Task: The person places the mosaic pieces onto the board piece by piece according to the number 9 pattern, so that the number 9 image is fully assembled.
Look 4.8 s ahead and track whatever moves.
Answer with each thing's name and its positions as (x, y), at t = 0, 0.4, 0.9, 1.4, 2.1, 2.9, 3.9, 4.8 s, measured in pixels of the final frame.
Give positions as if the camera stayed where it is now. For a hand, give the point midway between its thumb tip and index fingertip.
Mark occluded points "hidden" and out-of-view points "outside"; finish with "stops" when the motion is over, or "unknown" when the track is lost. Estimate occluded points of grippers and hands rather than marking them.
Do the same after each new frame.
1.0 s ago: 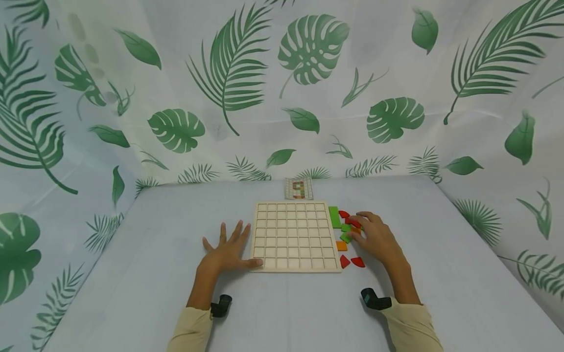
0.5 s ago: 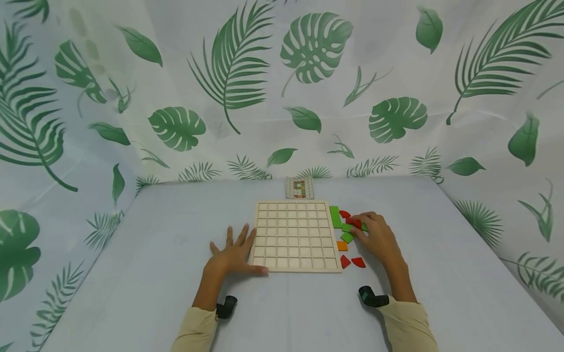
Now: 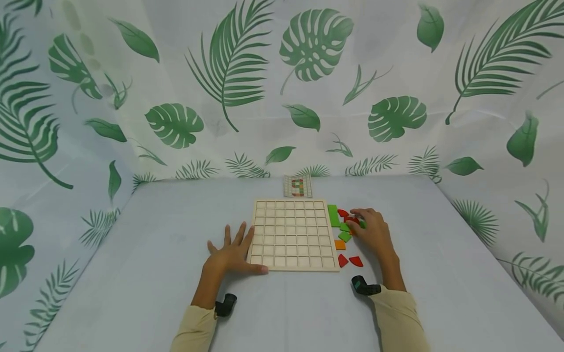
red quarter-circle mosaic piece: (343, 212) (343, 212) (343, 212) (343, 212) (343, 210) (345, 207) (343, 206) (323, 212)
right hand: (358, 216) (356, 214) (353, 213) (354, 212) (355, 210) (358, 205) (352, 204) (332, 209)

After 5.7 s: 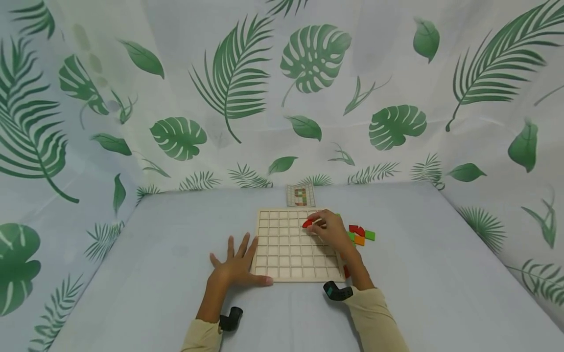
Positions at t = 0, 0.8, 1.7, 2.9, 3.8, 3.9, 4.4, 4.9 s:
red quarter-circle mosaic piece: (308, 223) (288, 221) stops
right hand: (317, 222) (298, 220) (293, 220) (294, 222) (296, 221) (296, 220) (301, 219) (319, 211)

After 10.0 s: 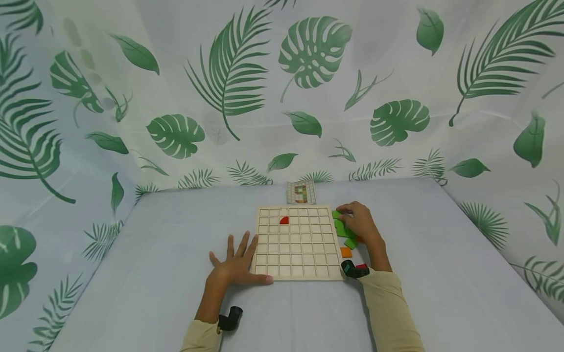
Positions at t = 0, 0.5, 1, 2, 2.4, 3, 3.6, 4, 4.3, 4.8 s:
green square mosaic piece: (336, 214) (336, 213) (337, 213) (328, 211) (319, 212) (306, 217) (297, 218) stops
right hand: (347, 213) (346, 212) (347, 213) (336, 211) (327, 213) (313, 216) (305, 218) stops

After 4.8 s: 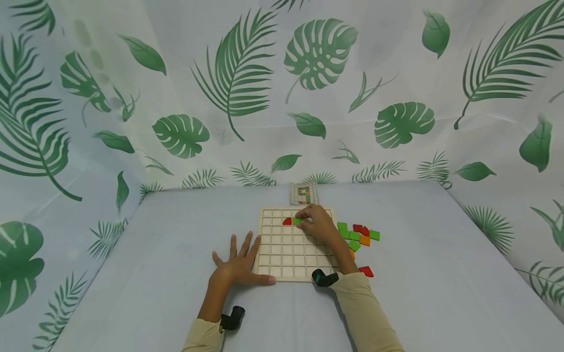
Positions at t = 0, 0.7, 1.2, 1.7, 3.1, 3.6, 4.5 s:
right hand: (305, 220) (305, 221) (305, 220) (306, 220) (332, 215) (346, 218) (364, 225)

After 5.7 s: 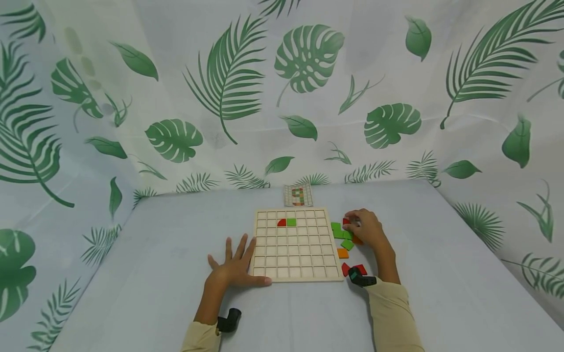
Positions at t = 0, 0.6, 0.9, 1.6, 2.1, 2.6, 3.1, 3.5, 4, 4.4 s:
red rounded mosaic piece: (346, 221) (346, 221) (346, 220) (343, 219) (332, 218) (314, 219) (306, 219) (302, 221) stops
right hand: (353, 221) (353, 222) (352, 222) (349, 220) (337, 220) (320, 220) (311, 222) stops

